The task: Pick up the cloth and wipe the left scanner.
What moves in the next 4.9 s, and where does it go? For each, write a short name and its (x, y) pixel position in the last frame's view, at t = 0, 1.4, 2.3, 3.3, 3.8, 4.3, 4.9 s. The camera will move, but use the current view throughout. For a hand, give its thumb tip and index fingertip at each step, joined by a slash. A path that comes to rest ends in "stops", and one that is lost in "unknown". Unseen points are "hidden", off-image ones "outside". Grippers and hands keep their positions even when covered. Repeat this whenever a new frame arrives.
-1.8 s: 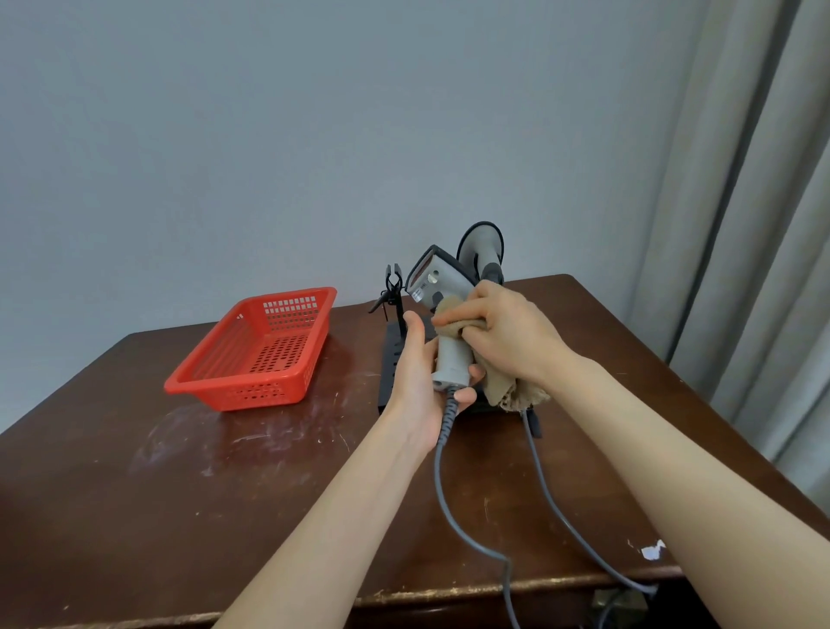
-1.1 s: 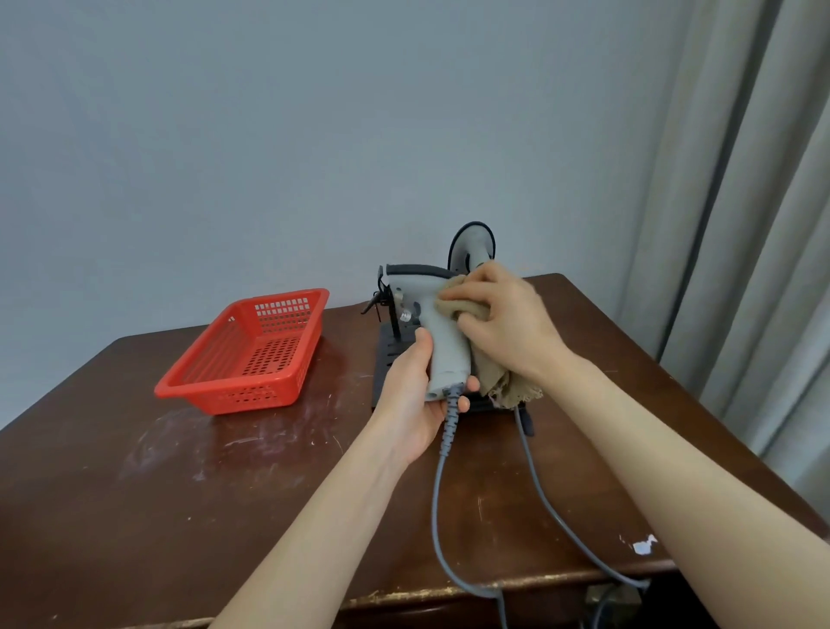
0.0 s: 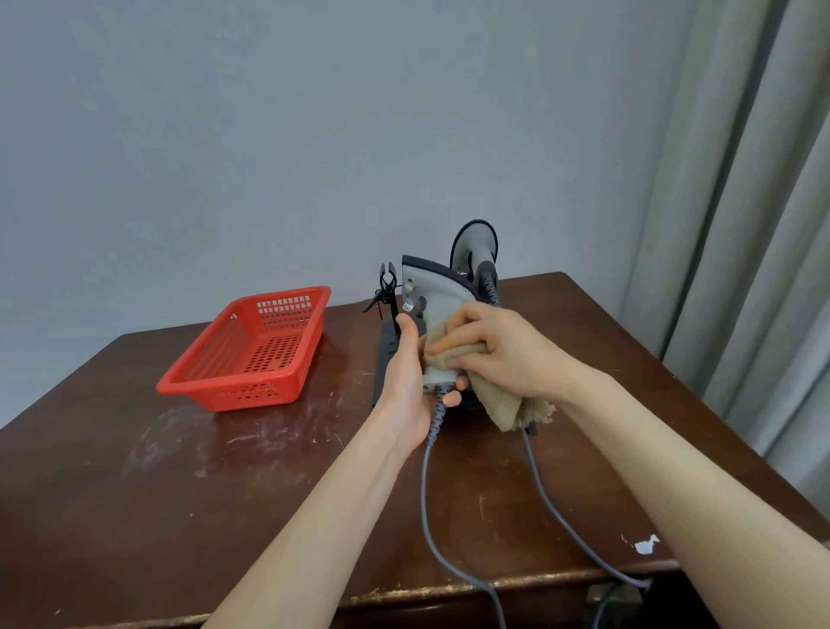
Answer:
beige fringed cloth: (499, 394) (490, 402) (487, 413) (489, 364) (494, 354) (490, 361) (502, 395)
left hand: (408, 312)/(464, 337) (418, 331)/(453, 349) (401, 321)/(455, 348) (417, 319)/(473, 342) (432, 327)/(469, 352) (432, 316)/(469, 346) (424, 311)/(440, 334)
right hand: (441, 356)/(420, 350) (432, 362)/(412, 356) (427, 380)/(405, 374) (451, 308)/(435, 301) (459, 296)/(447, 288) (455, 303)/(442, 299) (469, 336)/(463, 334)

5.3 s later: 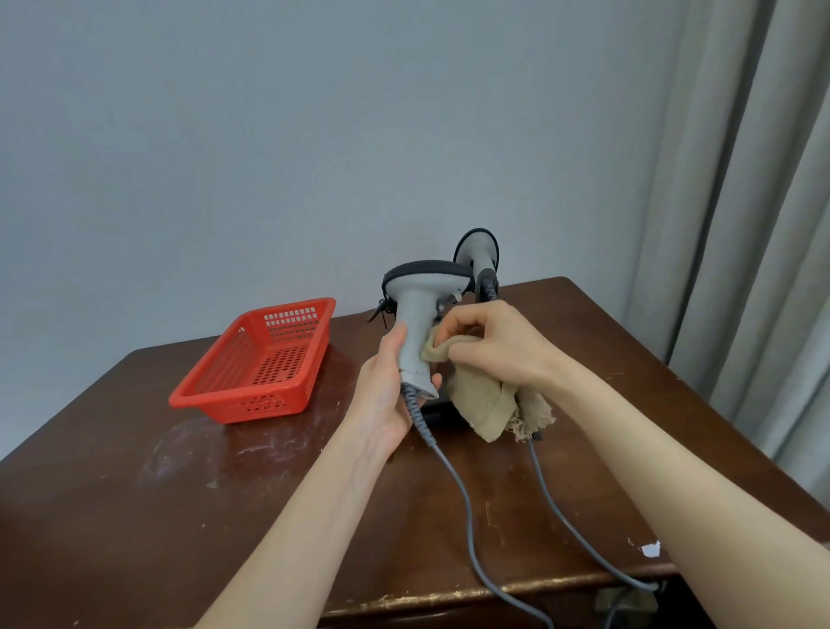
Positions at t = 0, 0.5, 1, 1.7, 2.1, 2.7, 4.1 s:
grey corded barcode scanner: (416, 319) (414, 314) (417, 313) (421, 315) (424, 325) (457, 327) (491, 346)
beige fringed cloth: (488, 392) (491, 415) (483, 386) (481, 404) (501, 333) (534, 318) (537, 353)
left hand: (408, 323)/(428, 335) (399, 330)/(425, 341) (404, 336)/(426, 345) (410, 320)/(446, 337) (426, 338)/(447, 346) (428, 300)/(477, 335) (469, 316)/(524, 356)
right hand: (436, 351)/(435, 352) (436, 373)/(433, 375) (449, 330)/(439, 331) (437, 353)/(421, 356) (490, 280)/(485, 268) (522, 257)/(498, 247) (497, 273)/(495, 277)

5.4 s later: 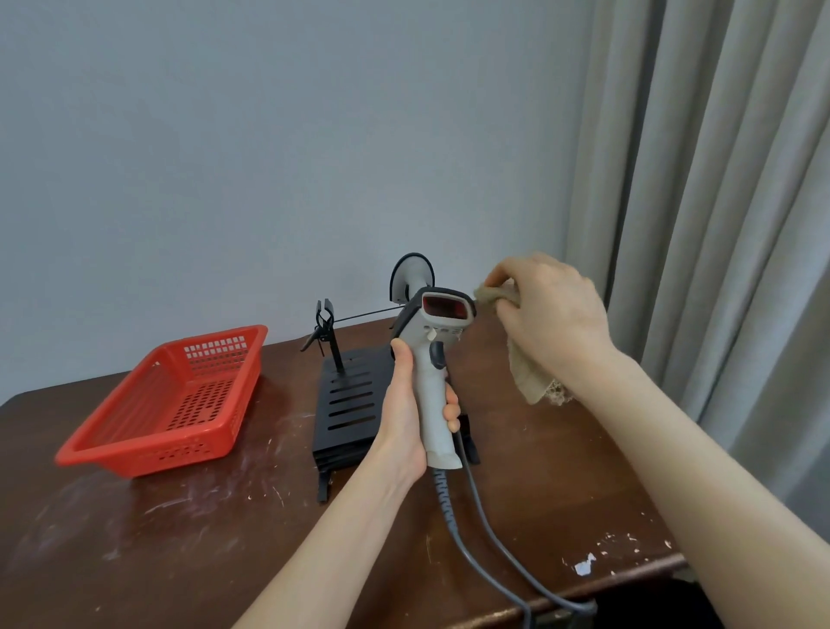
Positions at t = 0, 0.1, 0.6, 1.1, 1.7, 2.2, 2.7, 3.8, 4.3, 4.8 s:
beige fringed cloth: (527, 363) (515, 378) (488, 380) (520, 372) (484, 380) (523, 378) (549, 376) (499, 385) (512, 361) (489, 387)
left hand: (404, 335)/(451, 380) (406, 336)/(454, 381) (416, 342)/(468, 386) (403, 340)/(449, 387) (411, 337)/(468, 383) (413, 335)/(459, 384) (416, 334)/(460, 385) (418, 337)/(471, 380) (406, 337)/(454, 384) (395, 335)/(446, 380)
right hand: (502, 287)/(489, 281) (479, 295)/(475, 291) (442, 301)/(434, 300) (494, 292)/(482, 294) (443, 297)/(435, 298) (491, 299)/(461, 300) (515, 292)/(500, 289) (469, 311)/(452, 312) (487, 298)/(472, 299) (454, 313)/(444, 314)

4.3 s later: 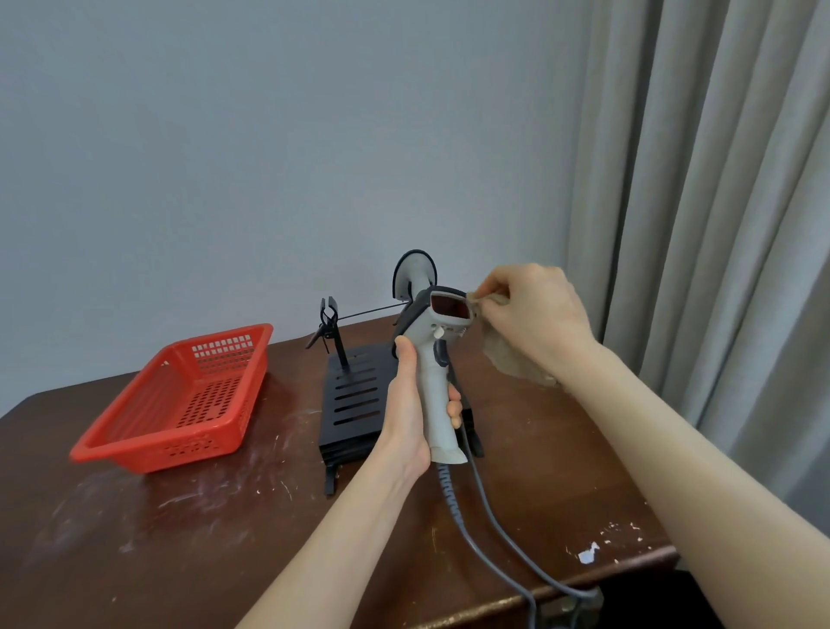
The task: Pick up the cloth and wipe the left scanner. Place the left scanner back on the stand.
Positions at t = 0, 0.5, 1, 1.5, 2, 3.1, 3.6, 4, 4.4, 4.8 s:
grey corded barcode scanner: (431, 362) (420, 362) (358, 332) (327, 300) (310, 246) (309, 278) (314, 289) (321, 302) stops
beige fringed cloth: (511, 353) (489, 378) (513, 430) (491, 448) (491, 448) (491, 448) (491, 448) hidden hidden hidden
left hand: (407, 332)/(456, 378) (397, 330)/(448, 373) (350, 314)/(372, 333) (338, 311)/(348, 297) (310, 263)/(319, 251) (344, 344)/(330, 340) stops
right hand: (487, 292)/(473, 294) (455, 307)/(445, 309) (494, 374)/(487, 361) (321, 297)/(355, 284) (308, 266)/(322, 293) (318, 289)/(323, 307) (316, 293)/(332, 272) (319, 304)/(329, 282) stops

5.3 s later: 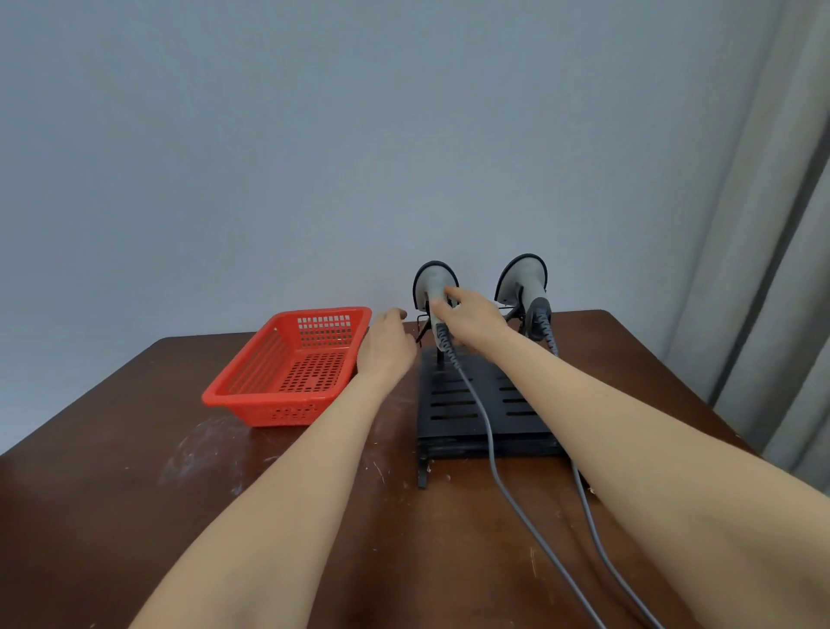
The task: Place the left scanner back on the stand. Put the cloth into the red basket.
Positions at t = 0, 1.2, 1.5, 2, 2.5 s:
beige fringed cloth: hidden (641, 469) (642, 450) (641, 276) (374, 279)
left hand: (399, 334)/(400, 311) (614, 380)/(625, 362) (625, 359)/(624, 329) (606, 222)/(553, 231) (365, 272)/(367, 273)
right hand: (433, 295)/(441, 300) (609, 432)/(641, 432) (611, 389)/(623, 397) (618, 247)/(613, 242) (382, 257)/(375, 252)

